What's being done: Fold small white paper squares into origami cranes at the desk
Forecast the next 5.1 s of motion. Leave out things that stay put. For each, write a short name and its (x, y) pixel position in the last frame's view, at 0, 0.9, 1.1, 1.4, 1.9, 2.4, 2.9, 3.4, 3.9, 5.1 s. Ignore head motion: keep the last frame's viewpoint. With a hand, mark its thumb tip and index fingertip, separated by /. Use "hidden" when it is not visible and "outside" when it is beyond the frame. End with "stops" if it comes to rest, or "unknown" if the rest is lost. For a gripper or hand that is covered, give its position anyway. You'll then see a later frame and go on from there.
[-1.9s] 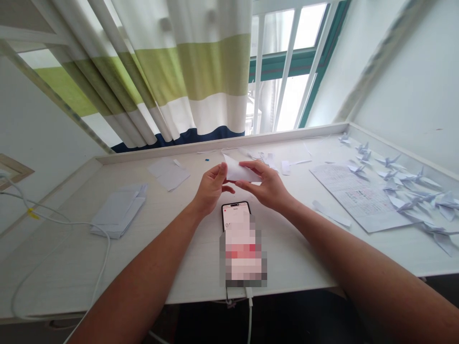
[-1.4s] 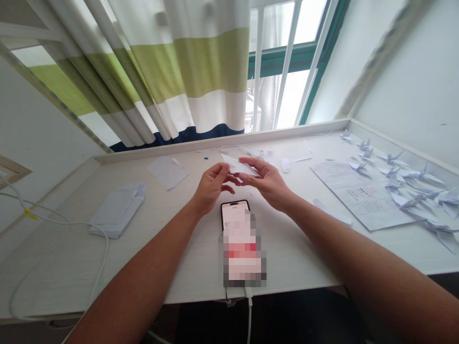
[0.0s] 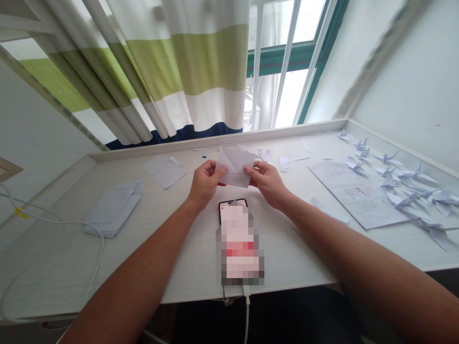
small white origami paper: (236, 166) (235, 164) (238, 164) (236, 165) (238, 168) (237, 174) (238, 175) (239, 180) stops
left hand: (230, 165)/(224, 169) (231, 167)/(211, 168) (233, 168)/(227, 167) (234, 172)/(231, 162) (236, 173)/(231, 161) (233, 169)/(229, 166) (233, 170)/(231, 171) (238, 170)/(235, 175) (237, 170)/(233, 175) (232, 168)/(231, 170)
right hand: (242, 165)/(242, 167) (244, 164)/(251, 162) (249, 164)/(261, 162) (243, 169)/(243, 165) (244, 170)/(244, 166) (243, 168)/(243, 165) (245, 169)/(245, 170) (242, 170)/(241, 173) (245, 167)/(250, 182) (246, 166)/(243, 171)

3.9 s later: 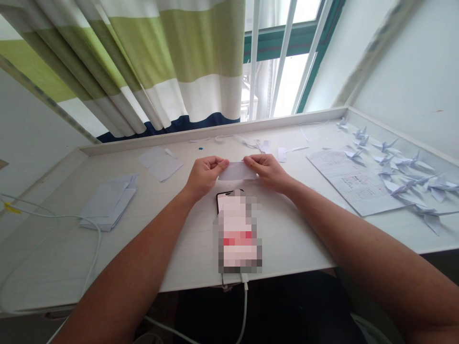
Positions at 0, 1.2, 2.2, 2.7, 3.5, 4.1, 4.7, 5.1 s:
small white origami paper: (237, 171) (234, 169) (235, 165) (235, 165) (228, 156) (234, 160) (235, 162) (234, 166)
left hand: (234, 159)/(230, 165) (229, 158)/(228, 160) (231, 159)/(228, 153) (229, 158)/(225, 150) (235, 160)/(221, 141) (234, 160)/(229, 150) (232, 161)/(227, 152) (231, 161)/(227, 158)
right hand: (242, 156)/(248, 172) (244, 156)/(241, 162) (245, 155)/(243, 152) (244, 157)/(241, 151) (237, 163)/(232, 150) (246, 155)/(241, 147) (243, 161)/(242, 153) (241, 159)/(242, 158)

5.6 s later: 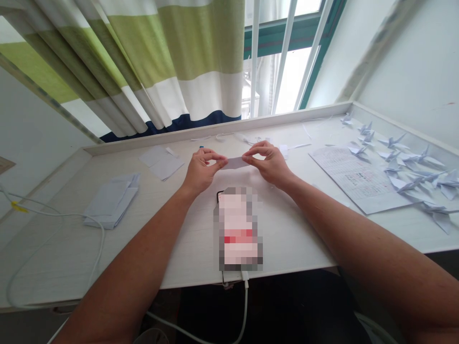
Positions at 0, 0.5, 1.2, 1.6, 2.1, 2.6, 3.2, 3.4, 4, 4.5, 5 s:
small white origami paper: (235, 163) (234, 169) (235, 176) (235, 173) (237, 175) (241, 171) (244, 165) (247, 171) (247, 169) (239, 160) (239, 159)
left hand: (230, 160)/(226, 158) (233, 160)/(228, 162) (235, 165)/(231, 169) (240, 162)/(236, 165) (245, 165)/(233, 164) (244, 165)/(236, 169) (248, 166)/(242, 174) (252, 171)/(242, 177) (253, 172)/(245, 177) (245, 164)/(235, 173) (246, 163)/(235, 171)
right hand: (241, 157)/(243, 158) (239, 160)/(240, 163) (239, 164)/(243, 172) (237, 166)/(240, 170) (236, 165)/(238, 172) (240, 159)/(241, 164) (244, 151)/(249, 160) (239, 159)/(243, 166) (239, 155)/(244, 163) (239, 153)/(250, 170) (241, 152)/(246, 167)

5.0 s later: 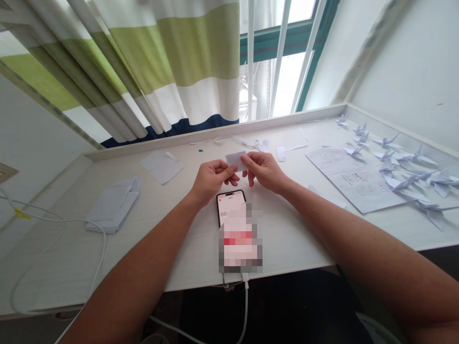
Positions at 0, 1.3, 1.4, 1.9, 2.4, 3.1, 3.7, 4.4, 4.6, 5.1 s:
left hand: (243, 165)/(234, 173) (232, 157)/(226, 172) (233, 158)/(227, 173) (243, 165)/(241, 168) stops
right hand: (238, 155)/(244, 169) (241, 165)/(234, 159) (240, 166)/(234, 162) (240, 160)/(242, 163) (241, 160)/(245, 164) (242, 156)/(246, 158) (242, 157)/(244, 158) (240, 160)/(243, 166) stops

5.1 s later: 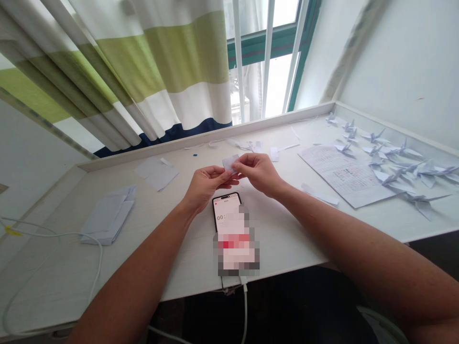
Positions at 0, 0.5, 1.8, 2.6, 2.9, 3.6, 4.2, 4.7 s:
left hand: (236, 169)/(232, 174) (236, 169)/(232, 173) (239, 170)/(236, 175) (238, 172)/(230, 167) (235, 168)/(230, 169) (231, 166)/(226, 166) (232, 169)/(229, 169) (238, 171)/(218, 165)
right hand: (231, 165)/(235, 169) (232, 163)/(237, 159) (229, 161)/(238, 159) (231, 159)/(234, 160) stops

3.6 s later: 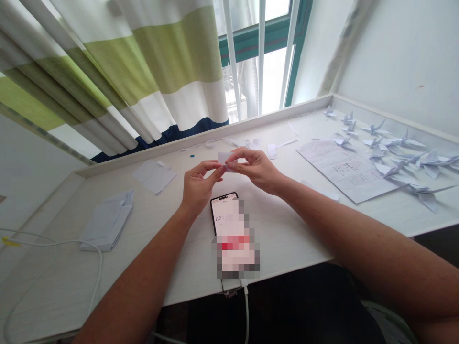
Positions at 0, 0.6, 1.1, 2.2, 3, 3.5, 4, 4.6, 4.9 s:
left hand: (227, 166)/(223, 166) (229, 169)/(226, 169) (235, 171)/(215, 165) (233, 170)/(227, 166) (235, 171)/(229, 169) (235, 171)/(230, 167) (233, 169)/(226, 169) stops
right hand: (226, 164)/(227, 165) (226, 162)/(228, 163) (226, 164)/(229, 162) (228, 160)/(231, 151) (227, 165)/(230, 164) (226, 163)/(236, 155) (227, 158)/(228, 160) (224, 158)/(227, 168) (224, 158)/(226, 167)

